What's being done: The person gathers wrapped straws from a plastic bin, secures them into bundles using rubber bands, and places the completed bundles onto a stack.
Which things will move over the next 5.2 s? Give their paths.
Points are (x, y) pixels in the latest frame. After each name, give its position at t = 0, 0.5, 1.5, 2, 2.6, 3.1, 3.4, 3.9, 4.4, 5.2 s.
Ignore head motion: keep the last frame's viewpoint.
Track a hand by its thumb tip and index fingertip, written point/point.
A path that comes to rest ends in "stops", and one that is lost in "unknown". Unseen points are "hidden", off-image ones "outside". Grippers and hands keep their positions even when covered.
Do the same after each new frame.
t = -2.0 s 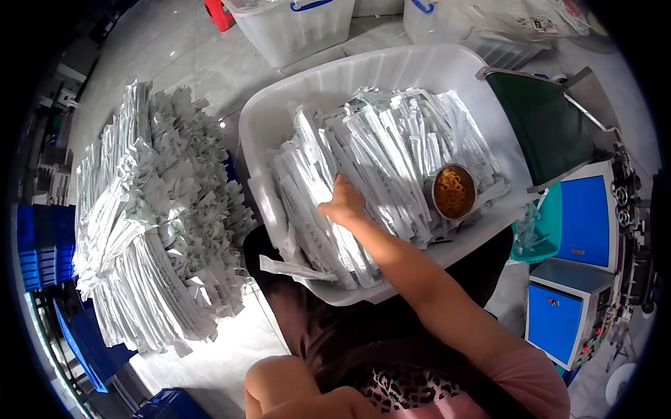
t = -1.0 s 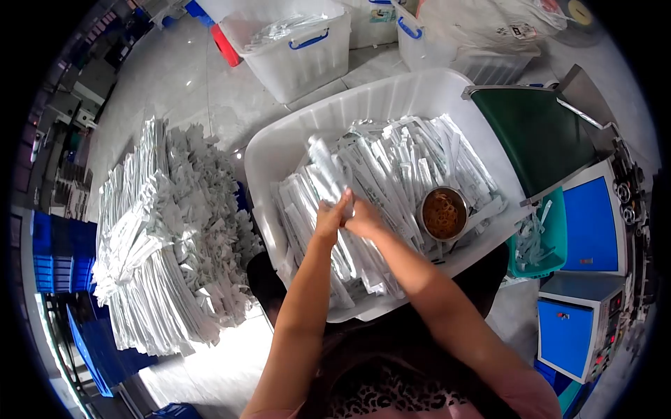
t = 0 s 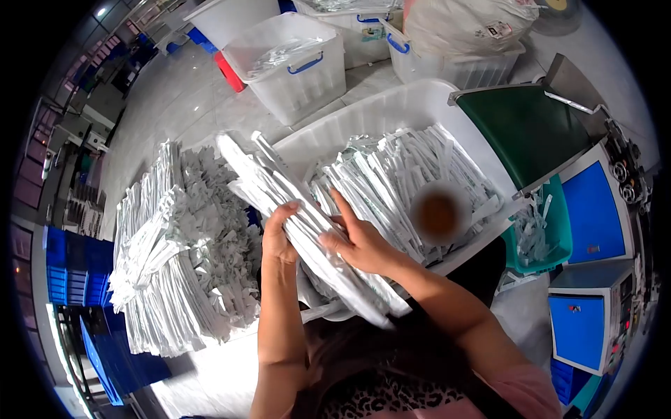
bundle of white wrapped straws: (309, 228) (326, 270) (341, 288) (334, 281) (324, 265) (351, 264) (393, 260) (383, 276) (360, 272) (372, 265)
left hand: (294, 208)/(308, 201) (313, 259)/(338, 247) (326, 264)/(347, 256) (321, 255)/(331, 246) (311, 248)/(324, 236) (356, 250)/(372, 245) (409, 256)/(414, 253) (387, 277)/(401, 269) (361, 258)/(368, 244) (384, 261)/(388, 242)
right hand: (323, 244)/(333, 203) (374, 258)/(380, 253) (351, 286)/(353, 267) (345, 261)/(358, 271) (348, 277)/(347, 258) (365, 297)/(367, 259) (371, 220)/(368, 203) (364, 212)/(360, 220) (433, 223)/(432, 222) (401, 220)/(400, 208)

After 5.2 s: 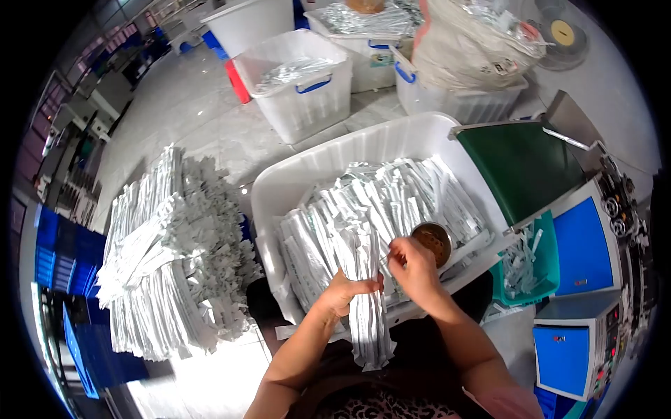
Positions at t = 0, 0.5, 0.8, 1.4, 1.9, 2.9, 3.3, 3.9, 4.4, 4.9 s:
bundle of white wrapped straws: (364, 293) (318, 314) (330, 324) (321, 307) (121, 189) hidden hidden hidden hidden hidden
bundle of white wrapped straws: hidden hidden hidden hidden hidden (314, 257) (323, 246) (309, 258) (305, 258) (323, 285)
thin yellow rubber band: (390, 257) (340, 269) hidden hidden hidden hidden hidden hidden hidden hidden
left hand: (376, 290)/(380, 272) (320, 320)/(345, 303) (349, 328)/(363, 318) (345, 359)/(349, 337) (260, 325)/(237, 305) (322, 269)/(289, 265) (338, 253)/(311, 251) (318, 259)/(318, 260) (314, 262)/(320, 253) (313, 261)/(321, 252)
right hand: (395, 252)/(394, 241) (349, 279)/(340, 260) (329, 294)/(319, 249) (309, 320)/(308, 303) (129, 204)/(117, 181) (330, 267)/(340, 247) (345, 274)/(346, 257) (316, 286)/(321, 262) (323, 297)/(336, 251) (334, 330)/(343, 294)

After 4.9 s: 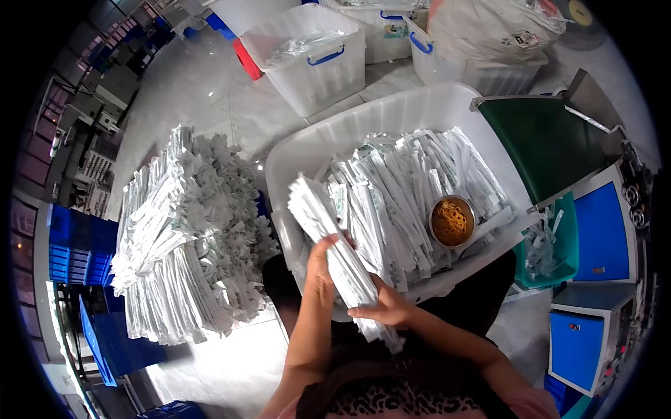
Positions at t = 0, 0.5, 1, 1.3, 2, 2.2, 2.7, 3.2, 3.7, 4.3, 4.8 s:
bundle of white wrapped straws: (342, 262) (311, 262) (361, 286) (381, 287) (387, 271) (385, 272) (379, 272) (356, 284) (369, 296) (159, 293) (155, 252)
left hand: (332, 237)/(339, 226) (308, 258)/(320, 237) (339, 262)/(382, 256) (372, 265)/(404, 255) (397, 262)/(403, 241) (395, 265)/(398, 243) (396, 263)/(394, 244) (349, 282)/(375, 263) (396, 298)/(409, 270) (183, 306)/(171, 290) (139, 278)/(134, 287)
right hand: (354, 310)/(363, 271) (323, 210)/(334, 167) (329, 245)/(324, 225) (367, 222)/(364, 226) (448, 231)/(446, 233) (449, 230)/(447, 231) (403, 244)/(405, 230) (396, 245)/(392, 235) (363, 270)/(350, 234) (265, 282)/(264, 242) (364, 241)/(366, 230)

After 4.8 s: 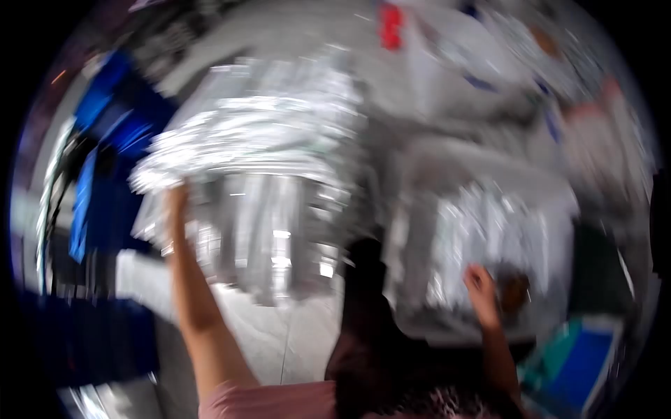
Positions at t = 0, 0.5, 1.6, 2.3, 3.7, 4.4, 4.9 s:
bundle of white wrapped straws: hidden (442, 256) (439, 255) (438, 265) (456, 310) (441, 308) (483, 331)
left hand: (188, 176)/(172, 182) (434, 251)/(410, 232) (443, 260)/(419, 244) (444, 265)/(440, 257) (459, 297)/(464, 293) (447, 291)/(457, 286) (486, 321)/(496, 319)
right hand: (465, 276)/(469, 268) (460, 262)/(478, 251) (445, 259)/(448, 254) (450, 270)/(457, 267) (481, 285)/(487, 274) (495, 280)/(493, 278) (500, 289)/(495, 274)

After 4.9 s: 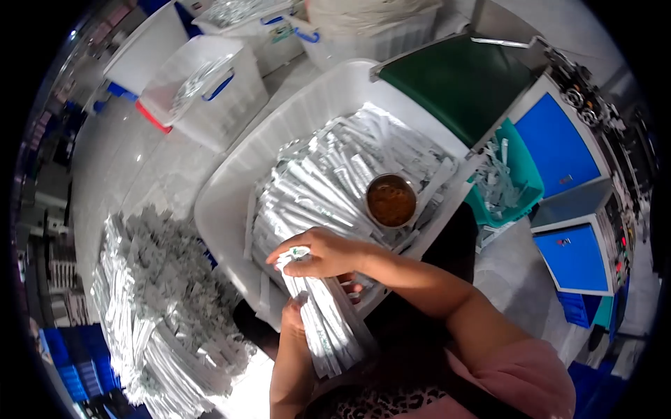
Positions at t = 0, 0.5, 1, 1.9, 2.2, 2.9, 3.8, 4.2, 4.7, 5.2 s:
bundle of white wrapped straws: (323, 312) (332, 301) (330, 297) (299, 332) (295, 349) (201, 365) hidden hidden hidden hidden
bundle of white wrapped straws: hidden hidden hidden hidden hidden hidden (305, 253) (305, 249) (297, 256) (322, 230)
thin yellow rubber band: hidden hidden (353, 222) (301, 263) hidden hidden hidden hidden hidden hidden
left hand: (306, 308)/(344, 276) (339, 292)/(344, 268) (334, 290)/(332, 257) (294, 338)/(311, 305) (310, 349)/(325, 319) (244, 384)/(223, 364) (303, 264)/(282, 271) (310, 260)/(292, 271) (291, 262)/(299, 271) (289, 263)/(287, 267)
right hand: (288, 271)/(277, 261) (389, 213)/(391, 217) (363, 229)/(354, 220) (305, 277)/(285, 250) (281, 332)/(258, 316) (238, 387)/(218, 343) (319, 254)/(324, 222) (318, 255)/(324, 220) (304, 272)/(311, 245) (323, 250)/(327, 230)

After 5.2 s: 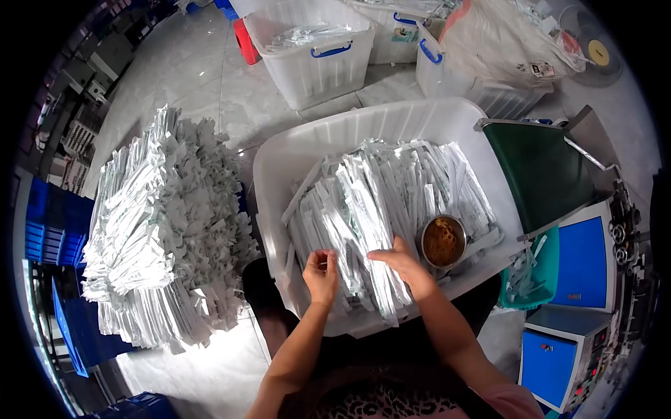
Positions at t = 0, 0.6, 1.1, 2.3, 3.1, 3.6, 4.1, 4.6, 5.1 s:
bundle of white wrapped straws: (375, 236) (358, 288) (348, 285) (360, 307) (369, 296) (394, 290) (388, 315) (350, 315) (375, 320)
thin yellow rubber band: hidden hidden hidden hidden hidden hidden (424, 218) (381, 261) hidden
left hand: (333, 250)/(328, 253) (350, 252)/(365, 249) (340, 267)/(353, 259) (369, 288)/(378, 279) (372, 275)/(380, 261) (413, 283)/(413, 253) (395, 317)/(407, 281) (354, 315)/(379, 296) (388, 333)/(395, 300)
right hand: (369, 254)/(378, 237) (356, 299)/(350, 292) (359, 288)/(362, 285) (352, 230)/(351, 230) (429, 240)/(428, 242) (427, 253)/(427, 250) (426, 215)/(422, 219) (370, 278)/(370, 237) (396, 316)/(362, 256)

